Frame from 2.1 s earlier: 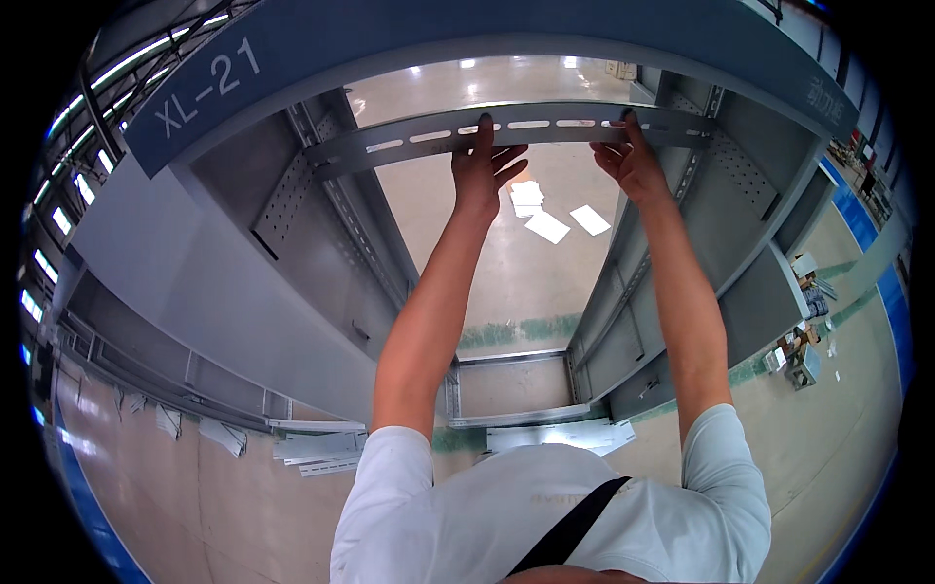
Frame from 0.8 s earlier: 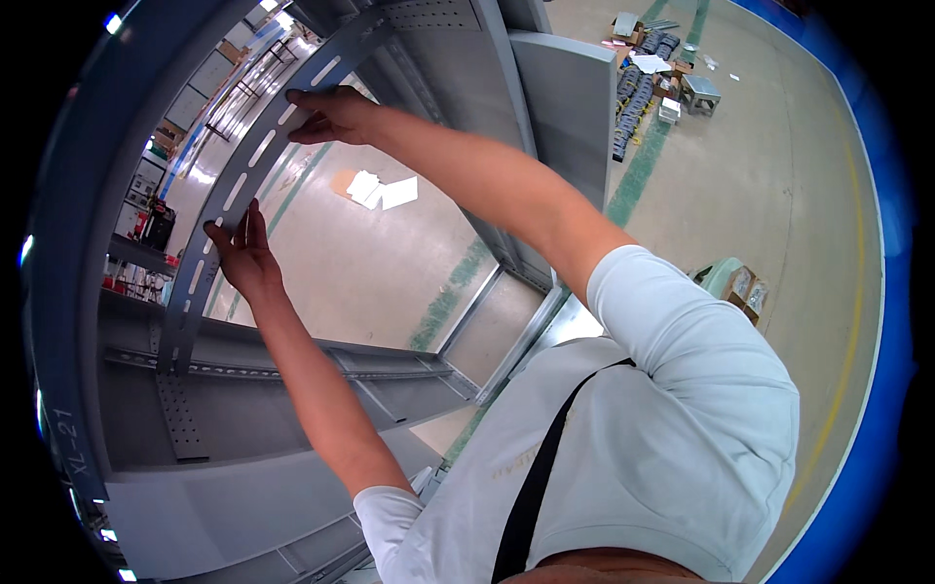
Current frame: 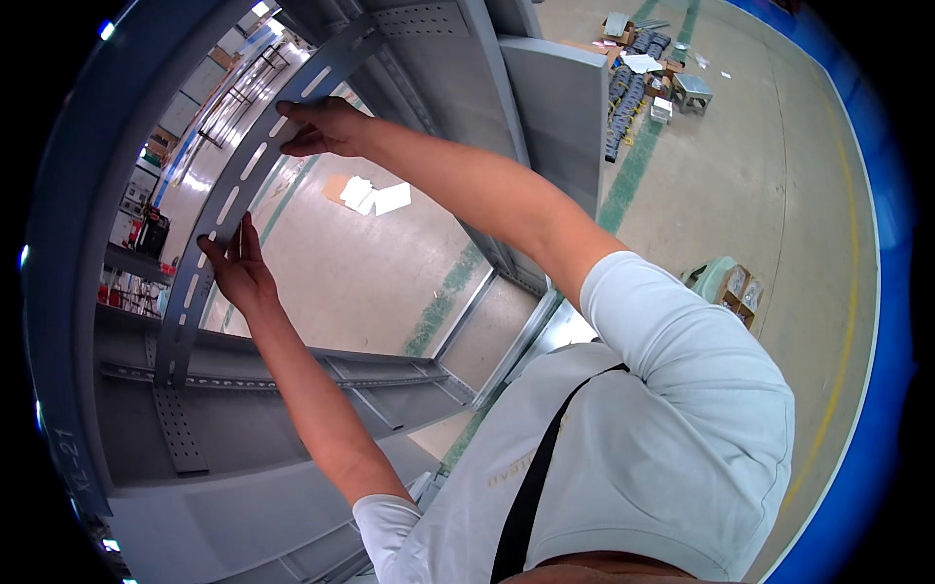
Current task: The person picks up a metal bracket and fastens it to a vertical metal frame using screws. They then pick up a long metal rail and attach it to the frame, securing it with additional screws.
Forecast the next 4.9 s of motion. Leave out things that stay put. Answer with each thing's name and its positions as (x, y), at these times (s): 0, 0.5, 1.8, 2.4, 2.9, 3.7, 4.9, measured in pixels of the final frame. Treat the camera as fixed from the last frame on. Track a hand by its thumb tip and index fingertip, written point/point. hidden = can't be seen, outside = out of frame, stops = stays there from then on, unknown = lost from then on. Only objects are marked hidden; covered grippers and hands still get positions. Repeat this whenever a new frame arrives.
slotted grey metal rail: (240, 178) (286, 149) (538, 329) (582, 341) (602, 328) (596, 334) (557, 368)
left hand: (199, 244)/(215, 225) (224, 282)/(251, 246) (489, 336)/(508, 337) (548, 324)/(559, 336) (575, 303)/(586, 318) (545, 322)/(573, 324) (487, 378)/(522, 351)
right hand: (283, 110)/(284, 119) (304, 151)/(303, 157) (656, 384)/(654, 384) (734, 316)/(734, 316) (728, 300)/(727, 299) stops

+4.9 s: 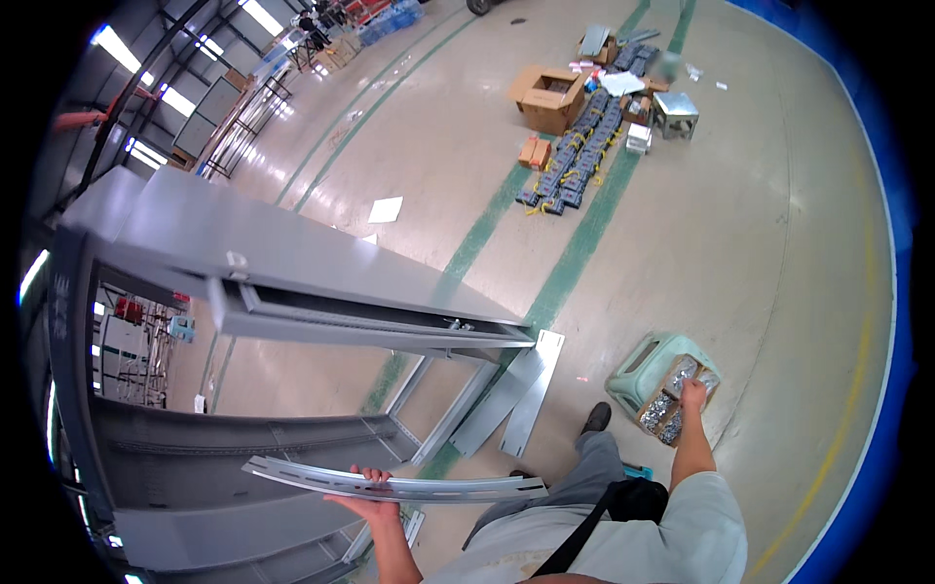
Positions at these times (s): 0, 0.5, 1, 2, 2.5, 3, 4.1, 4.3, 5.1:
slotted grey metal rail: (392, 489) (341, 513) (335, 565) (331, 548) (316, 528) (312, 526) (315, 533) stops
handful of bolts, nuts and washers: hidden (373, 472) (325, 527) (313, 518) (313, 496) (308, 499) (313, 506) stops
left hand: (323, 492)/(355, 474) (336, 494)/(353, 494) (322, 529)/(336, 531) (310, 518)/(336, 522) (304, 496)/(330, 506) (300, 496)/(323, 509) (302, 502)/(328, 519) stops
right hand: (681, 379)/(681, 382) (385, 480)/(388, 470) (329, 530)/(324, 525) (322, 525)/(311, 514) (313, 507)/(311, 496) (306, 505)/(306, 494) (313, 509)/(312, 499) stops

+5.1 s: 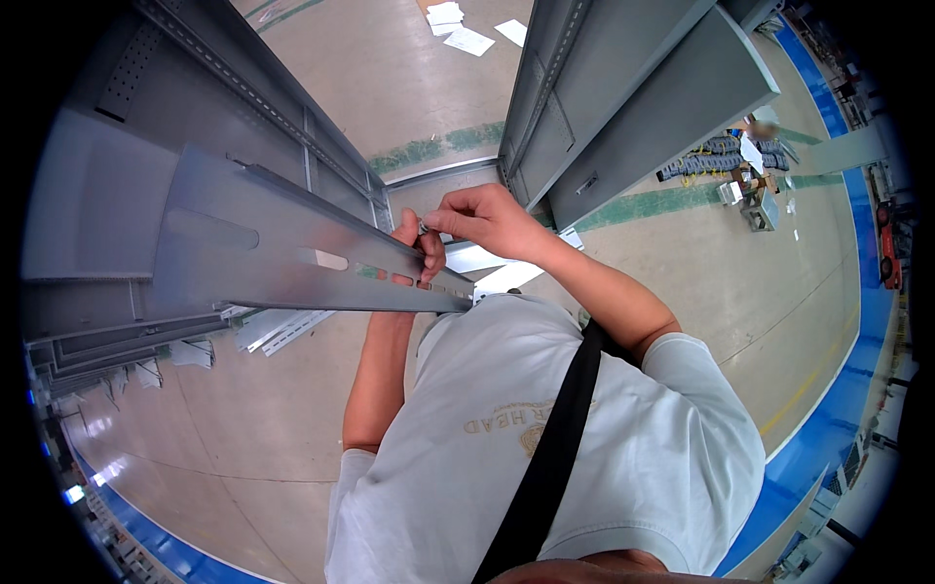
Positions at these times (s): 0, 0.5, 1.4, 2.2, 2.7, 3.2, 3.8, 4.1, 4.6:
slotted grey metal rail: (377, 270) (378, 271) (378, 276) (377, 276) (386, 269) (343, 255) (374, 143) (398, 100) (413, 26)
handful of bolts, nuts and washers: (425, 226) (428, 223) (432, 225) (434, 222) (432, 227) (473, 228) hidden hidden hidden
silver bolt: hidden hidden hidden hidden hidden (369, 209) (369, 112) (372, 62) hidden
left hand: (399, 211)/(423, 255) (398, 213)/(423, 255) (405, 216)/(429, 251) (408, 217)/(432, 246) (412, 215)/(432, 238) (352, 207)/(376, 225) (350, 95)/(371, 101) (362, 62)/(384, 69) (339, 21)/(351, 12)
right hand: (438, 227)/(435, 222) (438, 231)/(425, 214) (434, 235)/(427, 220) (437, 234)/(426, 221) (433, 238)/(420, 224) (454, 194)/(456, 225) (479, 246)/(459, 249) (535, 158)/(512, 140) (537, 48)/(506, 49)

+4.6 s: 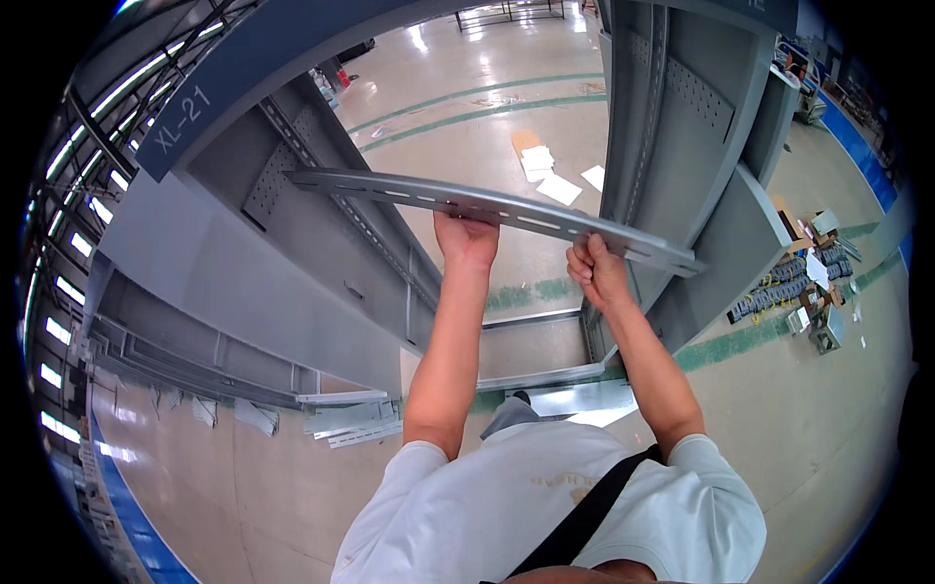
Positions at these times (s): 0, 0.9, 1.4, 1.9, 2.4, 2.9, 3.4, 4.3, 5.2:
slotted grey metal rail: (500, 209) (473, 85) (487, 78) (498, 81) (519, 74) (530, 76) (528, 79) (524, 77) (522, 85)
silver bolt: hidden hidden hidden (432, 133) hidden hidden hidden (623, 65) (643, 68)
left hand: (441, 192)/(451, 187) (426, 113)/(438, 104) (418, 107)/(432, 98) (434, 134)/(443, 142) (605, 34)/(594, 42) (622, 48)/(622, 55) (627, 51)/(628, 52) (618, 44)/(619, 54) (641, 73)/(625, 69)
right hand: (595, 234)/(573, 232) (548, 68)/(541, 86) (544, 70)/(534, 84) (512, 73)/(490, 91) (510, 72)/(497, 95) (511, 75)/(499, 92) stops

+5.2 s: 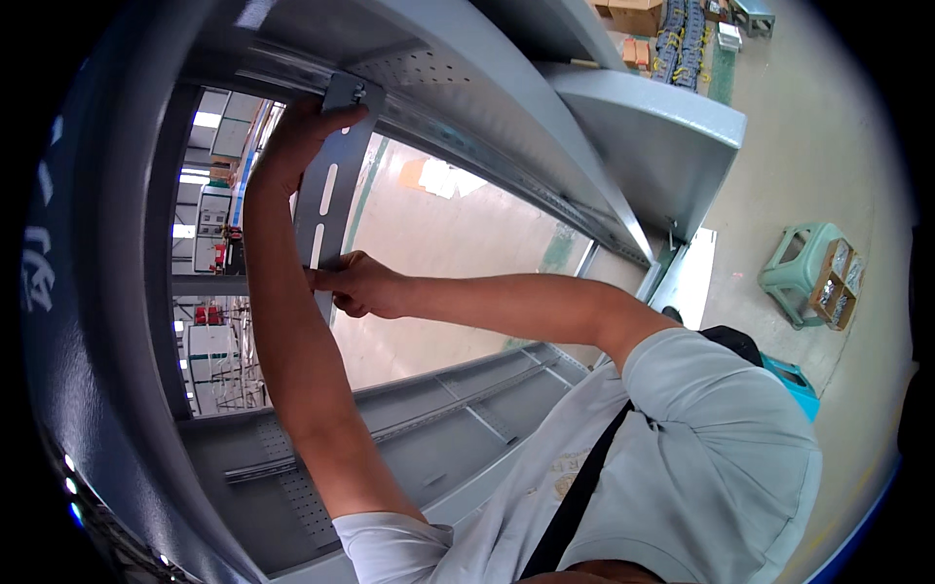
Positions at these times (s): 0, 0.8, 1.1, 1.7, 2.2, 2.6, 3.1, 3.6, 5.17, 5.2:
slotted grey metal rail: (314, 277) (313, 264) (316, 266) (318, 272) (321, 284) (328, 283) (344, 280) (353, 285) (353, 273) (352, 274)
handful of bolts, nuts and washers: hidden hidden hidden hidden hidden (535, 226) (565, 238) (597, 265) (567, 255) (563, 250)
left hand: (361, 106)/(353, 114) (372, 111)/(353, 114) (376, 115)/(358, 110) (366, 119)/(360, 119) (371, 112)/(367, 104) (371, 117)/(359, 102) (368, 108)/(359, 87) (372, 107)/(358, 84) (380, 112)/(371, 103) (379, 112)/(370, 102)
right hand: (308, 273)/(321, 294) (304, 278)/(318, 290) (304, 277)/(320, 293) (307, 279)/(326, 293) (441, 217)/(437, 252) (526, 186)/(504, 212) (557, 198)/(534, 220) (583, 240)/(571, 245) (544, 236)/(532, 233) (538, 227)/(528, 226)

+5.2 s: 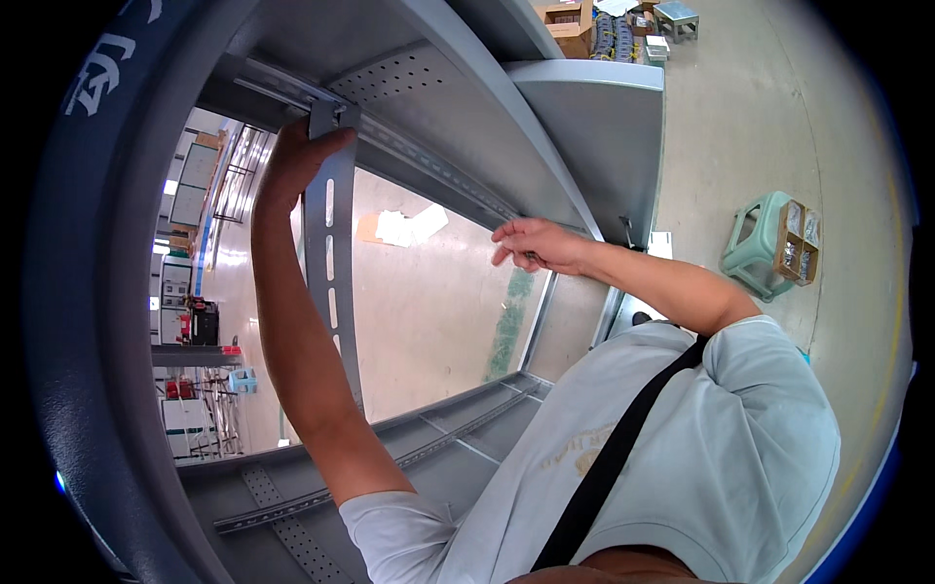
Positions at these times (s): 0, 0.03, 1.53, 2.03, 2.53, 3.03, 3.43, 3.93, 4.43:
handful of bolts, nuts and washers: (532, 257) (527, 252) hidden hidden (486, 222) (504, 232) (529, 238) (529, 257) (529, 259)
right hand: (507, 242)/(495, 243) (501, 234)/(491, 236) (346, 114)/(353, 113) (353, 117)/(351, 101) (472, 192)/(459, 205) (497, 210)/(479, 215) (523, 214)/(512, 221) (527, 243)/(512, 243) (511, 239)/(507, 260)

